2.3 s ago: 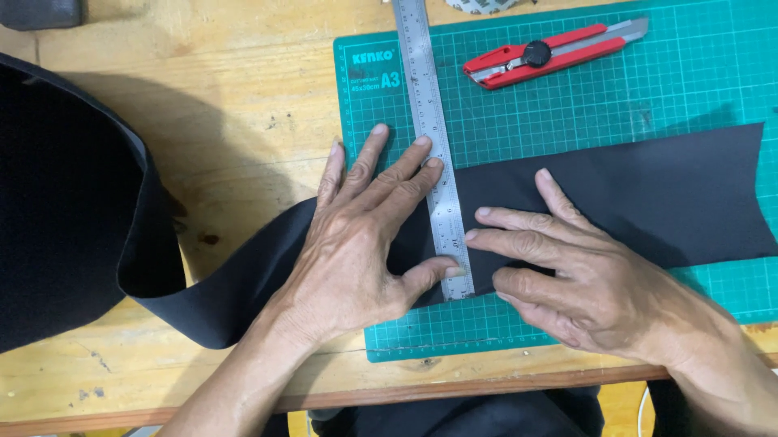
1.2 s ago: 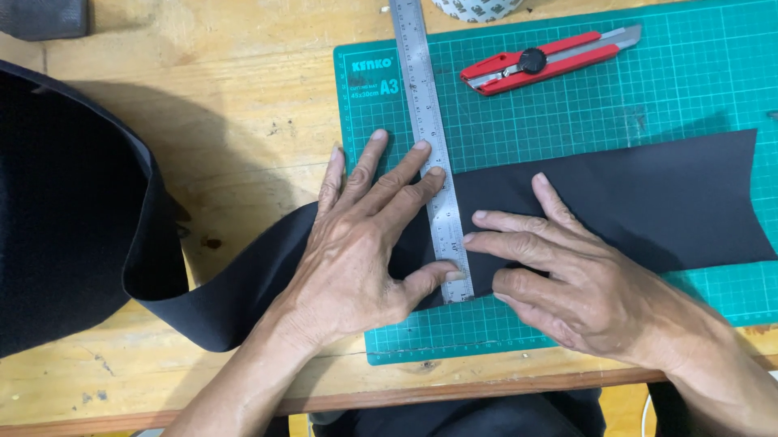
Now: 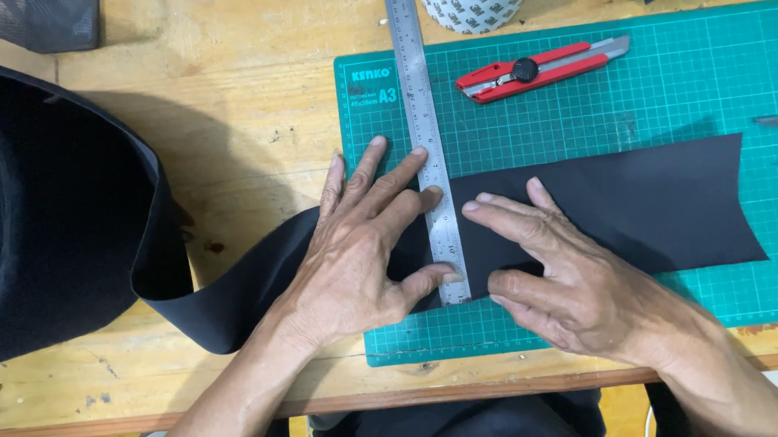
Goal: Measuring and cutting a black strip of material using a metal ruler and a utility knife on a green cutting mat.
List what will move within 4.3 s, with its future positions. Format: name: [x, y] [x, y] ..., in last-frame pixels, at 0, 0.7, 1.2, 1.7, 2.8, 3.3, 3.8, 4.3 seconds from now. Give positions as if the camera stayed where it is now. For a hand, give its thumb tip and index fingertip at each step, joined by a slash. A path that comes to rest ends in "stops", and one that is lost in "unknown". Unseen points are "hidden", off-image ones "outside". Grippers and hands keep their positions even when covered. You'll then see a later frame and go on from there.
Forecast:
black strip of material: [517, 204] [492, 254] [483, 255] [480, 255] [517, 221] [527, 222] [530, 226] [521, 220]
right hand: [500, 299]/[491, 288] [485, 214]/[472, 164] [494, 202]/[462, 185] [483, 209]/[458, 191] [495, 298]/[495, 291] [495, 298]/[495, 293] [496, 303]/[466, 295] [498, 306]/[459, 294]

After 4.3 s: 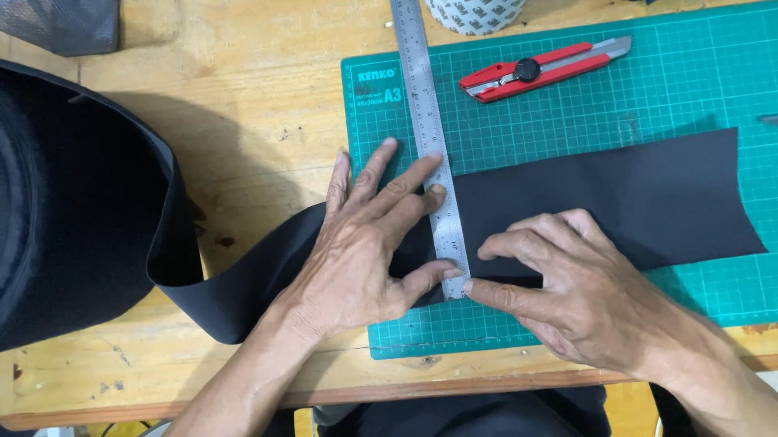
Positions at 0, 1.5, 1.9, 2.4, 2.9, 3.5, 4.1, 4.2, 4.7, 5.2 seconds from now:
red utility knife: [542, 69] [558, 109] [646, 162] [537, 241] [488, 228] [468, 232] [463, 229] [470, 241] [467, 244] [472, 250]
black strip of material: [517, 209] [542, 202] stops
right hand: [500, 302]/[461, 288] [530, 72]/[564, 73] [633, 184]/[665, 135] [543, 271]/[519, 216] [497, 256]/[490, 188] [460, 270]/[468, 189] [463, 277]/[468, 195] stops

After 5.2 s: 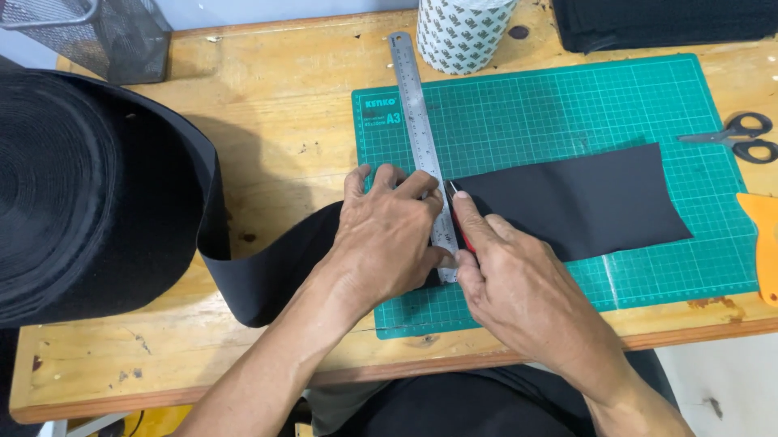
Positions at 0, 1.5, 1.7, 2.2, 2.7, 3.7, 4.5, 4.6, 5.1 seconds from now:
red utility knife: [463, 231] [463, 258] [464, 261] [471, 279] [475, 299] [491, 339] [460, 226] [460, 226] [466, 271]
right hand: [460, 256]/[457, 190] [456, 280]/[458, 218] [460, 286]/[461, 222] [472, 307]/[467, 237] [479, 331]/[469, 260] [495, 369]/[486, 286] [465, 245]/[465, 190] [461, 244]/[462, 190] [465, 293]/[463, 227]

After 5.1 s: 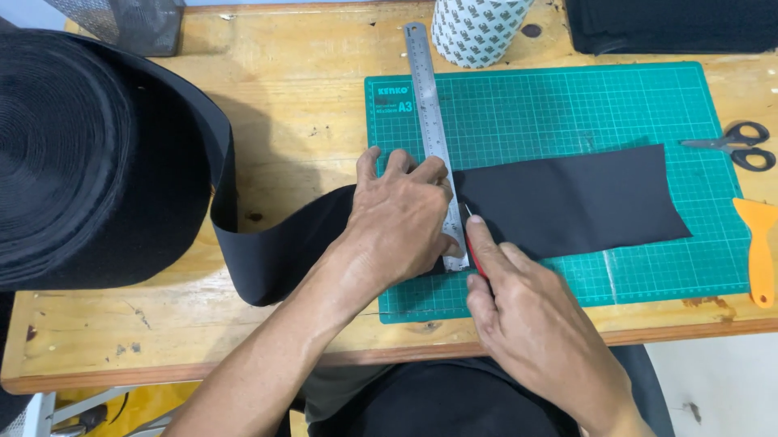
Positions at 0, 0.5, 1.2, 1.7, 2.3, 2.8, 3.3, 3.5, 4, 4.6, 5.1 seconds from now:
red utility knife: [475, 257] [488, 301] [538, 110] [569, 108] [569, 108] [569, 108] [569, 108] [569, 108] [535, 104] [558, 110] [526, 95]
metal ruler: [435, 144] [435, 145] [441, 146] [442, 143] [443, 144] [443, 144] [441, 146] [441, 145] [440, 147] [432, 123] [425, 117]
black strip of material: [517, 209] [517, 209] [517, 209] [511, 189] [520, 187] [517, 188] [515, 191] [515, 190] [519, 208] [509, 215] [512, 205]
left hand: [459, 250]/[436, 211] [457, 251]/[433, 212] [462, 249]/[450, 180] [460, 252]/[452, 179] [454, 256]/[451, 183] [453, 255]/[448, 182] [450, 256]/[447, 185] [454, 258]/[448, 186] [459, 258]/[450, 182] [442, 214]/[440, 163] [426, 183]/[434, 153]
right hand: [473, 279]/[473, 216] [492, 370]/[491, 292] [554, 134]/[536, 95] [513, 271]/[513, 218] [534, 246]/[543, 230] [533, 247]/[549, 234] [536, 250]/[551, 235] [537, 240]/[546, 231] [554, 135]/[548, 95] [492, 187]/[488, 158] [541, 125]/[532, 85]

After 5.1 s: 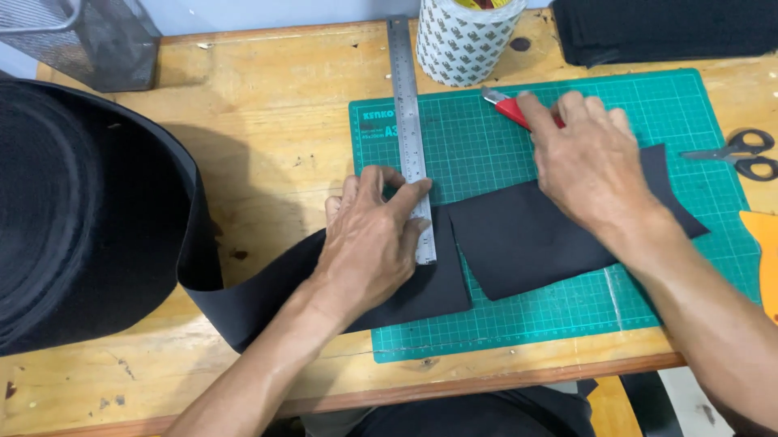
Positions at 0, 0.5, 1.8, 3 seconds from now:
red utility knife: [517, 112] [516, 213] [503, 250] [520, 248]
metal ruler: [411, 141] [426, 142] [429, 141] [434, 140]
left hand: [414, 210]/[423, 177] [451, 250]/[434, 182] stops
right hand: [534, 140]/[523, 100] [504, 232]/[526, 175] [468, 312]/[498, 209] [492, 280]/[503, 221]

